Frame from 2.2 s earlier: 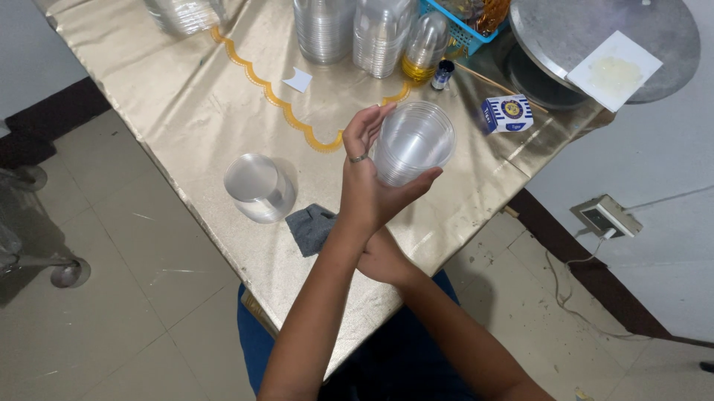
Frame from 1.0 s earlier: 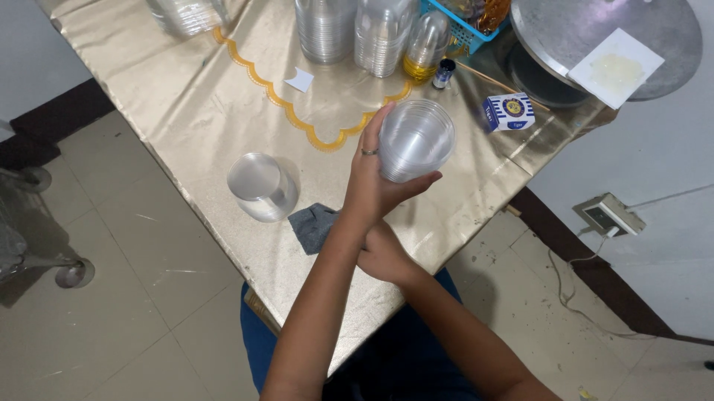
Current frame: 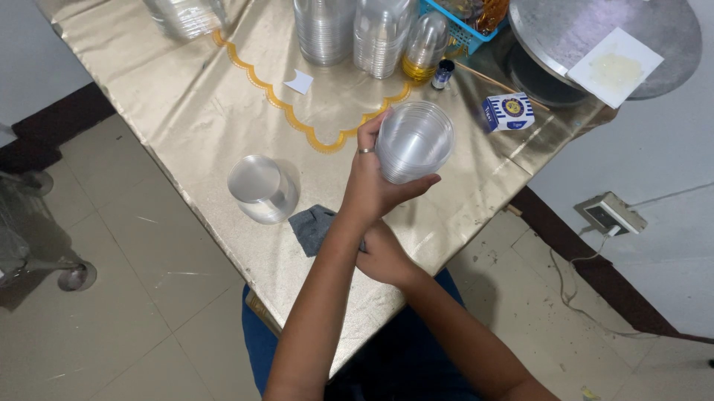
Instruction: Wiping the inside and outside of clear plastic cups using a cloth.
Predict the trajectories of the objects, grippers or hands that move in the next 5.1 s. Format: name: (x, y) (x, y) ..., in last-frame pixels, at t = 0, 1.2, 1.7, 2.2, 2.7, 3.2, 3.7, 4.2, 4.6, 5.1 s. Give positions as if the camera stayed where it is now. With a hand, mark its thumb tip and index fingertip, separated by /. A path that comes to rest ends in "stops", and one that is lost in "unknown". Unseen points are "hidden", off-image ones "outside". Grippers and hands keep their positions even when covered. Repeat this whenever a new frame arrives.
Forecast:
gray cloth: (311, 228) (311, 228) (313, 229) (350, 215) (358, 215) (361, 224) (352, 220) (348, 229) (318, 232) (365, 234)
clear plastic cup: hidden hidden hidden hidden hidden hidden (292, 201) (263, 198) (258, 197) (354, 204)
short stack of clear plastic cups: (262, 188) (262, 188) (262, 188) (262, 188) (288, 194) (315, 206) (320, 207) (310, 206) (278, 189) (278, 189)
left hand: (437, 180)/(385, 111) (437, 180)/(383, 120) (439, 185)/(370, 106) (241, 186)/(189, 176) (306, 187)/(250, 160) (330, 205)/(302, 170) (313, 198)/(278, 173) (282, 199)/(231, 194) (286, 189)/(236, 190) (382, 223)/(342, 194)
right hand: (341, 246)/(338, 225) (341, 247)/(338, 231) (344, 247)/(336, 226) (354, 227)/(347, 205) (364, 256)/(344, 230) (370, 259)/(341, 221) (330, 245)/(338, 200) (334, 233)/(346, 204) (335, 259)/(321, 239) (400, 210)/(365, 205)

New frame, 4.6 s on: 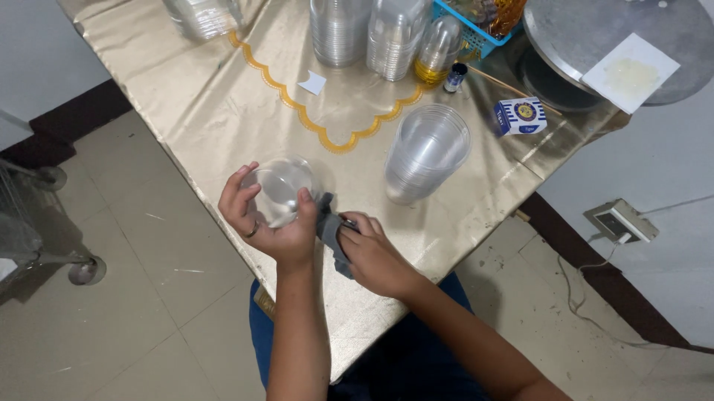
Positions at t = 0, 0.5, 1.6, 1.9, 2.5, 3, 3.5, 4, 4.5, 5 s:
gray cloth: (331, 232) (377, 234) (377, 239) (381, 236) (383, 240) (382, 238) (382, 240) (380, 243) stops
clear plastic cup: (277, 195) (370, 204) (371, 205) (369, 201) (367, 198) (369, 206) (365, 220) stops
left hand: (304, 188)/(256, 188) (397, 224)/(359, 194) (393, 215)/(366, 170) (393, 220)/(365, 166) (396, 232)/(353, 158) (395, 232)/(353, 160) (384, 255)/(325, 194) (383, 260)/(319, 189) (382, 257)/(323, 195) (376, 253)/(338, 188)
right hand: (348, 259)/(334, 238) (412, 211)/(377, 205) (448, 216)/(374, 205) (460, 216)/(380, 198) (461, 218)/(377, 204) (447, 223)/(376, 207) (436, 230)/(372, 208) (435, 224)/(371, 214) (427, 232)/(379, 217) (417, 243)/(367, 218)

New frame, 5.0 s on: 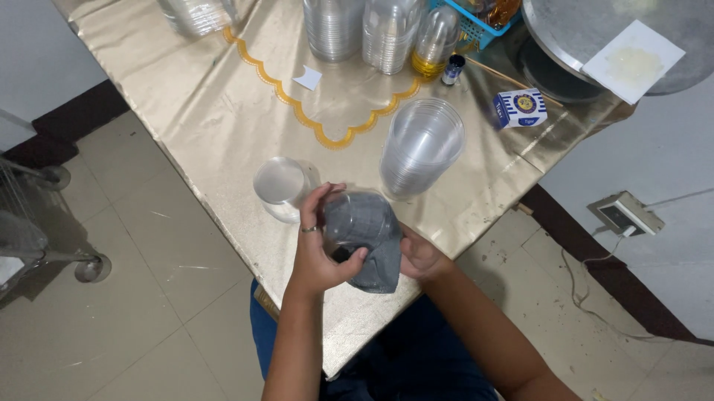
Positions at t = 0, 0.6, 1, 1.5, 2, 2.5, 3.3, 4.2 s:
gray cloth: (368, 239) (374, 239) (358, 246) (371, 235) (356, 239) (372, 235) (356, 233) (345, 219)
clear plastic cup: (355, 221) (357, 219) (351, 222) (356, 214) (352, 223) (357, 216) (348, 221) (335, 218)
left hand: (367, 250)/(327, 185) (365, 247)/(319, 184) (362, 255)/(316, 182) (365, 242)/(322, 182) (361, 244)/(340, 188) (369, 249)/(319, 179) (363, 238)/(335, 194) (356, 224)/(325, 192)
right hand: (410, 240)/(361, 215) (427, 229)/(367, 211) (425, 242)/(346, 224) (455, 216)/(366, 205) (405, 245)/(351, 221) (423, 224)/(372, 215) (374, 236)/(358, 232) (348, 238)/(359, 192)

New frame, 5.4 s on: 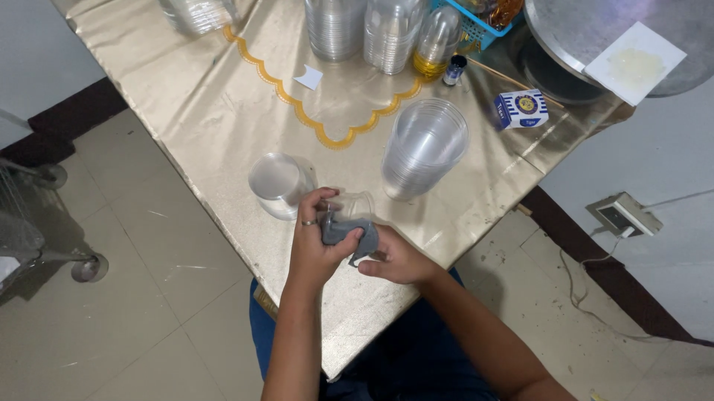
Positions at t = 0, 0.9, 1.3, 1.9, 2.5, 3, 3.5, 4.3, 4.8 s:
gray cloth: (351, 236) (372, 221) (359, 225) (362, 228) (361, 232) (361, 233) (360, 228) stops
left hand: (361, 234)/(331, 192) (373, 247)/(321, 186) (359, 245)/(342, 181) (363, 237)/(342, 189) (363, 244)/(342, 192) (365, 249)/(345, 196) (357, 236)/(337, 190) (342, 225)/(338, 195) (340, 222)/(335, 194)
right hand: (362, 268)/(344, 231) (397, 248)/(364, 212) (347, 245)/(348, 221) (350, 243)/(348, 228) (350, 245)/(352, 233) stops

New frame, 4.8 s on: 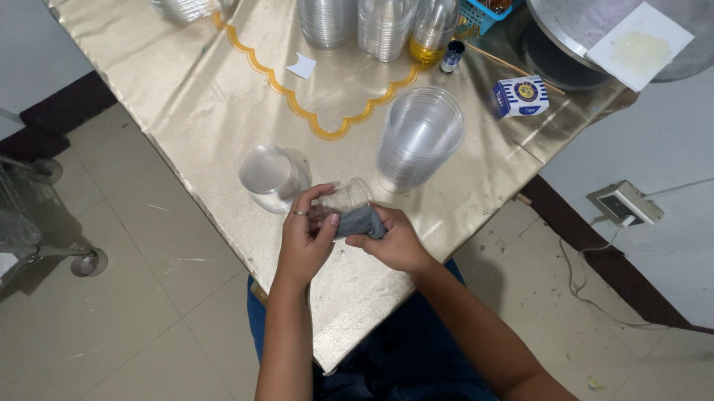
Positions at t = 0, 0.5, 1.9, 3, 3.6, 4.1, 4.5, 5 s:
left hand: (335, 217)/(330, 188) (336, 215)/(331, 189) (349, 236)/(346, 195) (347, 233)/(328, 184) (365, 243)/(337, 185) (353, 241)/(337, 185) (349, 233)/(339, 190) (350, 230)/(340, 189)
right hand: (345, 242)/(351, 229) (352, 238)/(348, 227) (362, 241)/(355, 218) (380, 246)/(362, 222) (411, 230)/(373, 207) (399, 241)/(365, 223) (356, 253)/(350, 229) (387, 240)/(363, 218)

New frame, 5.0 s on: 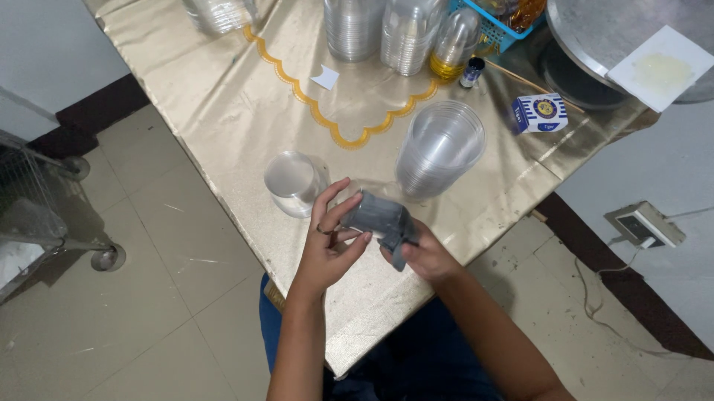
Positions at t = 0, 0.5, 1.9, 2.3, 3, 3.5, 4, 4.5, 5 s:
left hand: (369, 237)/(361, 197) (373, 233)/(353, 187) (387, 247)/(357, 185) (391, 248)/(365, 188) (386, 245)/(374, 197) (378, 240)/(374, 202) (361, 228)/(347, 204) (363, 230)/(352, 197) (366, 240)/(360, 190)
right hand: (404, 249)/(380, 227) (401, 253)/(378, 219) (425, 239)/(377, 221) (462, 219)/(388, 209) (433, 215)/(399, 207) (410, 221)/(393, 219) (393, 238)/(382, 230) (413, 233)/(390, 229) (426, 219)/(389, 220)

